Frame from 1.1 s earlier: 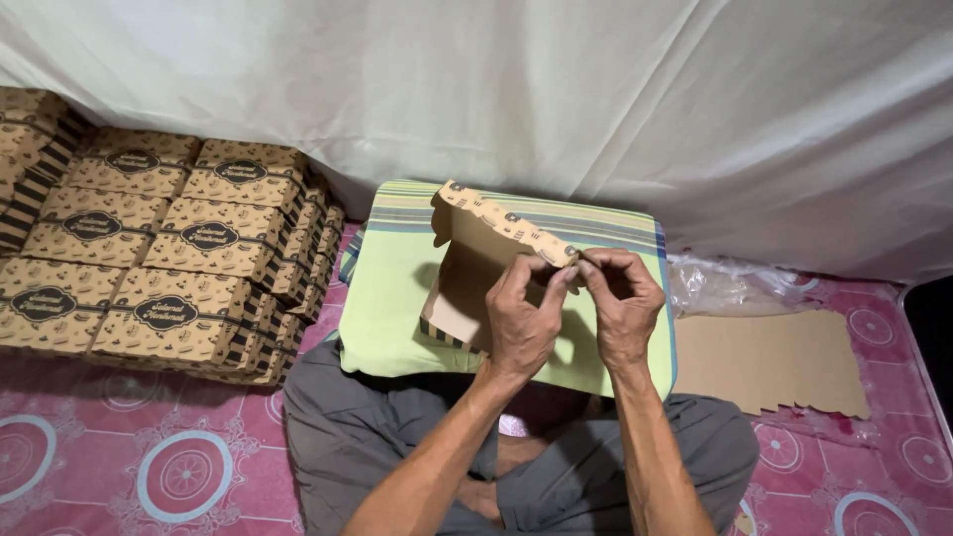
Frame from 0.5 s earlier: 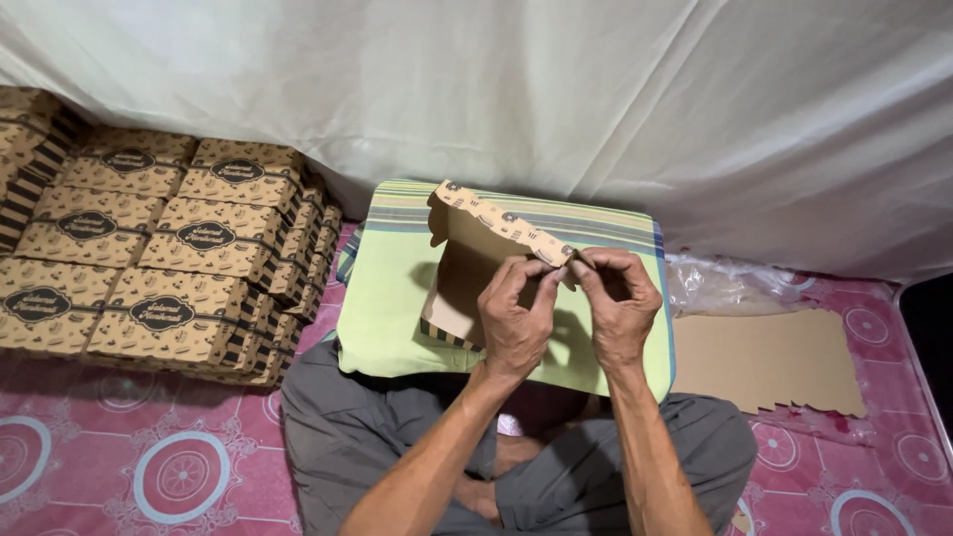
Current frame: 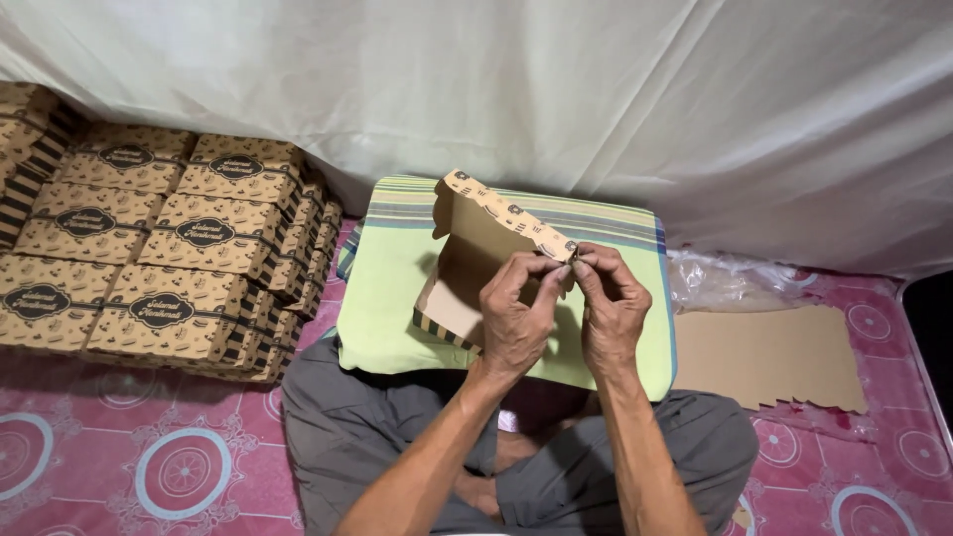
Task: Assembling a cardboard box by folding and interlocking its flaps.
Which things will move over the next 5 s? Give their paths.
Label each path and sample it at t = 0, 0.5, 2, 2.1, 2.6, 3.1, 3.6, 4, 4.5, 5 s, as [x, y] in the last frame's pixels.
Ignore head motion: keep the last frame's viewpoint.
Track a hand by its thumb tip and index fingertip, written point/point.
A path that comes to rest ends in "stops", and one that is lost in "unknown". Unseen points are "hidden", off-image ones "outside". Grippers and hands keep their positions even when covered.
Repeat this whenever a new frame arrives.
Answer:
patterned brown cardboard box: [488, 265] [485, 265] [483, 270] [483, 270] [484, 267] [493, 269] [521, 289] [517, 293] [522, 312] [517, 329]
left hand: [569, 268]/[566, 270] [553, 269]/[554, 261] [565, 263]/[558, 265] [564, 263]/[556, 268] [556, 260]/[557, 264] [556, 272]/[551, 272] [451, 239]/[452, 243] [448, 246]/[440, 209] [465, 318]/[485, 298] [459, 376]/[473, 343]
right hand: [579, 264]/[579, 264] [570, 268]/[572, 264] [582, 270]/[581, 268] [580, 270]/[579, 269] [569, 283]/[571, 267] [587, 248]/[594, 233] [607, 246]/[629, 213] [595, 250]/[581, 219] [599, 308]/[584, 288] [589, 361]/[575, 335]

